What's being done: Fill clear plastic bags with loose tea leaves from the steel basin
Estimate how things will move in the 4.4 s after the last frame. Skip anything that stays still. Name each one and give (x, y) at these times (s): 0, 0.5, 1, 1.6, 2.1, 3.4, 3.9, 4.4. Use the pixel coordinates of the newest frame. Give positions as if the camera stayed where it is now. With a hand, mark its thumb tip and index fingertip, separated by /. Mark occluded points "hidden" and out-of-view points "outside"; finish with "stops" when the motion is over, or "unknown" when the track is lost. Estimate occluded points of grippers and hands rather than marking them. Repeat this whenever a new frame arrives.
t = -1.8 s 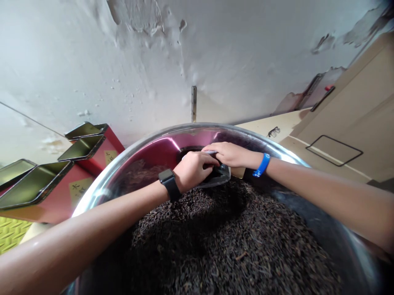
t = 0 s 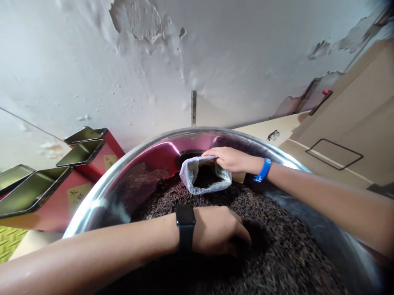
red tea tin lined with a clear plastic bag: (206, 175) (211, 175) (206, 175) (212, 176) (207, 175) (203, 174) (197, 176) (196, 173)
left hand: (240, 256)/(253, 249) (219, 180)/(222, 179) (250, 283)/(259, 232) (220, 182)/(226, 180) (201, 159)/(204, 150) (187, 165)/(191, 162) (185, 163)/(191, 158) (184, 160)/(188, 155)
right hand: (217, 159)/(202, 158) (213, 160)/(202, 161) (217, 161)/(201, 159) (212, 162)/(201, 162) (216, 159)/(201, 156) (215, 163)/(200, 158) (209, 165)/(199, 154) (208, 168)/(203, 156)

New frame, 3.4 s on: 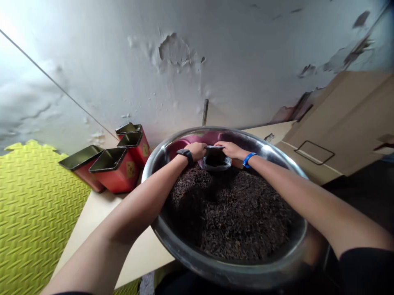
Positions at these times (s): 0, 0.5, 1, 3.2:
red tea tin lined with a clear plastic bag: (215, 158) (212, 159) (211, 156) (218, 166)
right hand: (224, 150)/(213, 147) (220, 151)/(214, 144) (221, 152)/(217, 145) (221, 208)/(215, 199)

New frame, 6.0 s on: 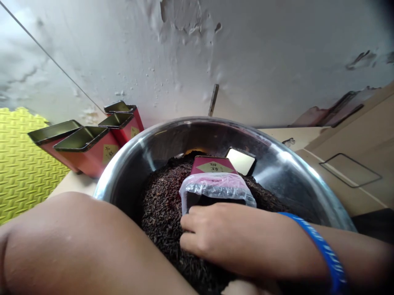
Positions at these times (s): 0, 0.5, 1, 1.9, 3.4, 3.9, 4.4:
red tea tin lined with a clear plastic bag: (215, 187) (211, 183) (213, 150) (216, 150) (208, 170) hidden hidden
right hand: (198, 249)/(200, 253) (212, 201)/(207, 208) (212, 161)/(209, 167) (230, 140)/(222, 127) (185, 244)/(175, 203) (195, 176)/(195, 174) (174, 226)/(172, 205)

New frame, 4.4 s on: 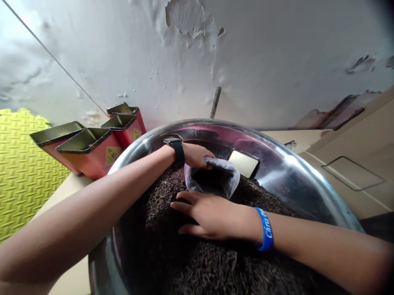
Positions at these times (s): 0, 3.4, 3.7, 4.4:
right hand: (181, 231)/(177, 209) (202, 183)/(202, 187) (202, 187)/(202, 192) (254, 251)/(228, 213)

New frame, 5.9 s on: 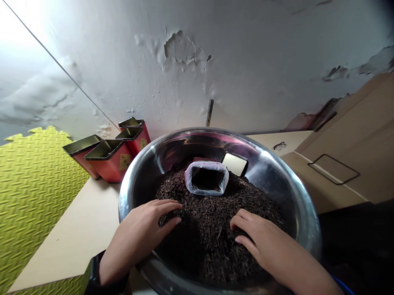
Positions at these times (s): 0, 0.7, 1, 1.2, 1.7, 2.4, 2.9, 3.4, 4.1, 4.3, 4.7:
red tea tin lined with a clear plastic bag: (206, 177) (206, 177) (206, 177) (206, 177) (206, 177) (206, 177) (206, 177) (206, 177) (203, 170) (204, 169) (205, 165)
left hand: (179, 218)/(181, 208) (175, 217)/(179, 202) (174, 217)/(178, 203) (173, 218)/(178, 204) (173, 217)/(178, 203) (172, 216)/(177, 203) (173, 216)/(178, 203) (178, 223)/(184, 211) (205, 161)/(209, 158) (205, 158)/(206, 153) (204, 154)/(206, 152)
right hand: (241, 236)/(233, 235) (234, 246)/(222, 231) (235, 249)/(222, 230) (234, 249)/(223, 230) (234, 252)/(222, 227) (236, 251)/(224, 224) (245, 223)/(230, 212) (236, 234)/(220, 214) (192, 216)/(191, 201) (196, 229)/(192, 209) (196, 194)/(195, 198)

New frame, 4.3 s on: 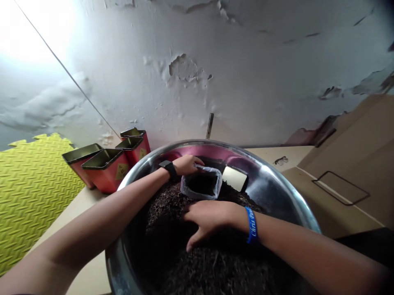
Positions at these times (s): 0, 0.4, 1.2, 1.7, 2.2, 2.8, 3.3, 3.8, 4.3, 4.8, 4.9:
left hand: (202, 171)/(204, 166) (201, 167)/(204, 165) (202, 167)/(205, 166) (203, 170)/(206, 168) (198, 171)/(208, 170) (202, 174)/(209, 172) stops
right hand: (188, 253)/(186, 228) (190, 211)/(189, 215) (185, 227)/(182, 220) (183, 254)/(188, 232) (196, 186)/(197, 184) (178, 256)/(178, 224) (191, 195)/(196, 195) (181, 235)/(177, 223) (184, 231)/(189, 224) (180, 220)/(178, 214) (178, 247)/(172, 223)

